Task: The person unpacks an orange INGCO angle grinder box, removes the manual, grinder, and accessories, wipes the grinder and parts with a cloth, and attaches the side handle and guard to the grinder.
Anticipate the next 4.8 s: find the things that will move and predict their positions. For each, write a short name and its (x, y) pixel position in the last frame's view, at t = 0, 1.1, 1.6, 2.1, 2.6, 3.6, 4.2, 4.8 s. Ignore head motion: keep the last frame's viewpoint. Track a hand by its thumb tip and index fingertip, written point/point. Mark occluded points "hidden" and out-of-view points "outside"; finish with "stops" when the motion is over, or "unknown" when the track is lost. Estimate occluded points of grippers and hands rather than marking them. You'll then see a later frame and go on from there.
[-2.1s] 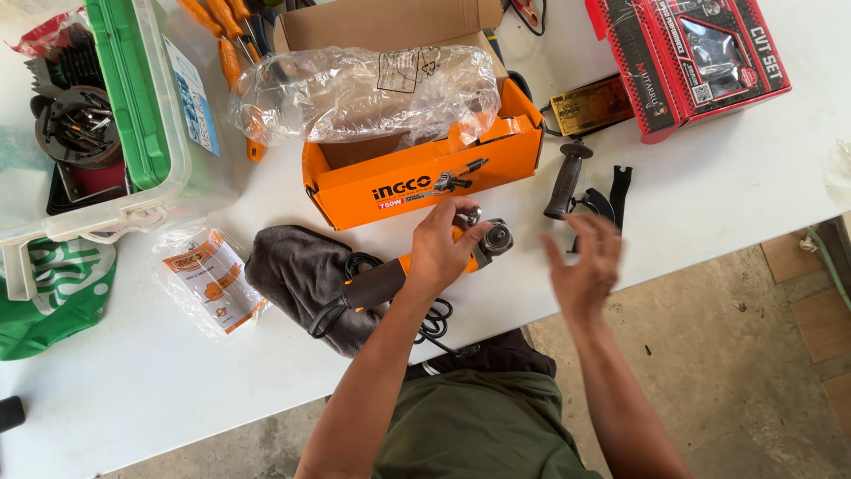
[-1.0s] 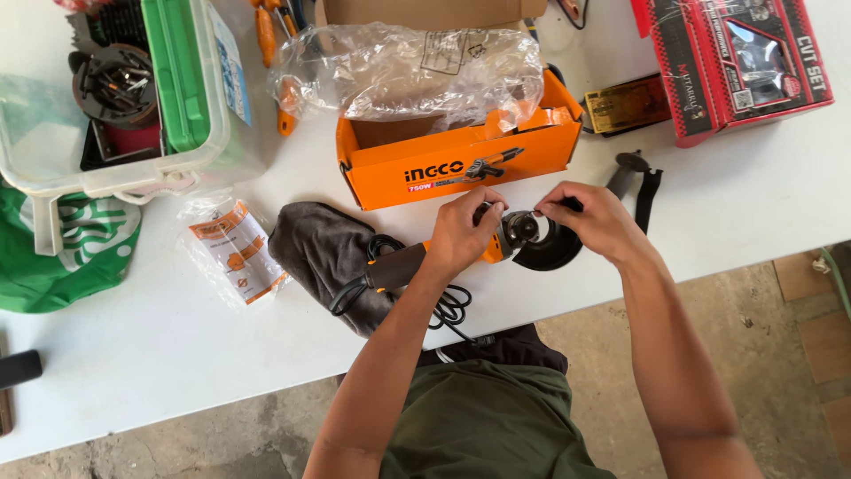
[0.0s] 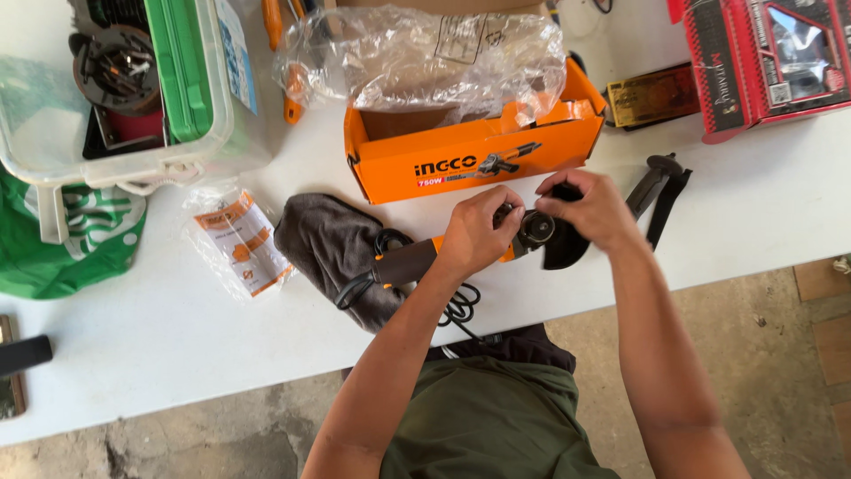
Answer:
black semicircular grinder guard: (562, 232) (557, 211) (558, 210) stops
right hand: (535, 205)/(540, 191) (548, 207)/(547, 188) (547, 206)/(548, 190) (541, 205)/(542, 187) (541, 209)/(540, 191) (538, 205)/(538, 186) (547, 195)/(541, 182) (553, 190)/(543, 180)

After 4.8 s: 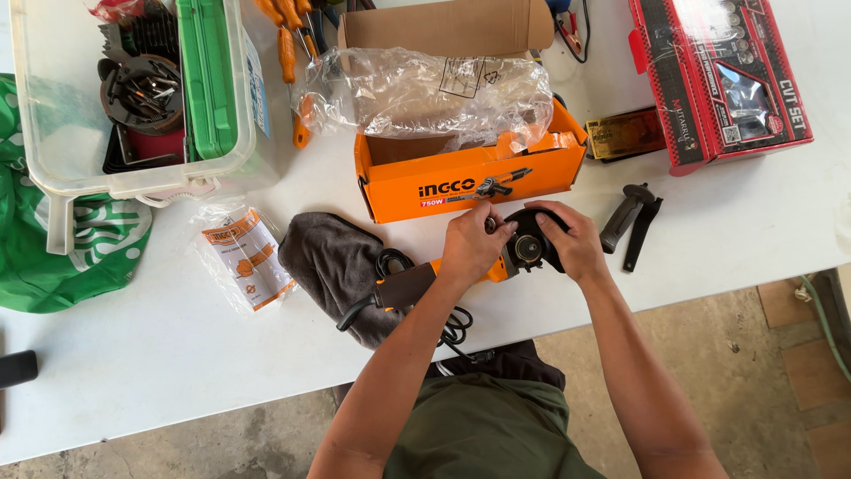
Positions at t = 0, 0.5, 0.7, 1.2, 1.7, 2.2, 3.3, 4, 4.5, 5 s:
black semicircular grinder guard: (539, 230) (541, 233) (541, 234) (540, 244) (547, 249) (551, 252) (542, 243) (519, 241) (524, 230) (537, 232)
left hand: (515, 226)/(497, 229) (518, 227)/(499, 229) (518, 229)/(497, 231) (520, 230)/(495, 236) (517, 225)/(495, 236) (515, 221)/(496, 233) (507, 211)/(495, 227) (501, 206)/(493, 223) (500, 206)/(495, 219) (472, 225)/(472, 217)
right hand: (538, 217)/(528, 209) (543, 217)/(529, 212) (546, 221)/(535, 213) (551, 230)/(544, 220) (561, 237)/(554, 225) (603, 245)/(575, 230) (536, 226)/(528, 216) (523, 231)/(505, 232) (512, 234)/(506, 210) (600, 220)/(581, 213)

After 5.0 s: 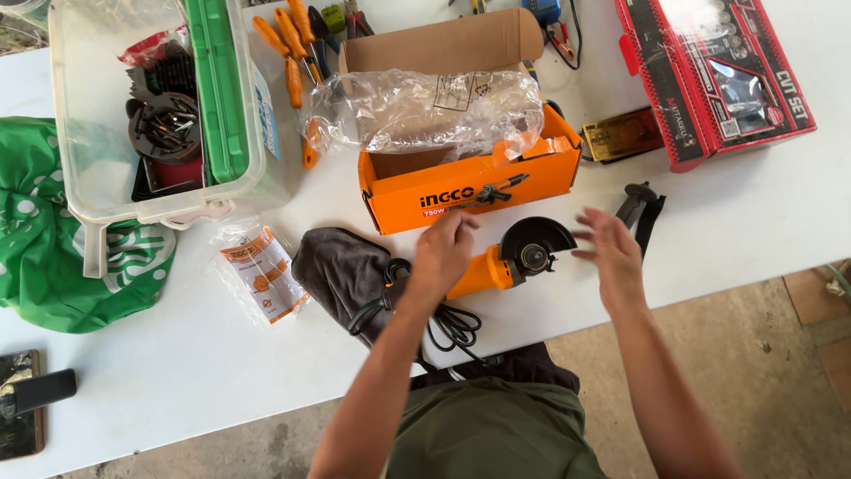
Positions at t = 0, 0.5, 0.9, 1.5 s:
left hand: (473, 231)/(473, 224) (471, 301)/(449, 263) stops
right hand: (600, 220)/(582, 214) (537, 284)/(525, 276) (580, 248)/(582, 217) (527, 222)/(527, 215)

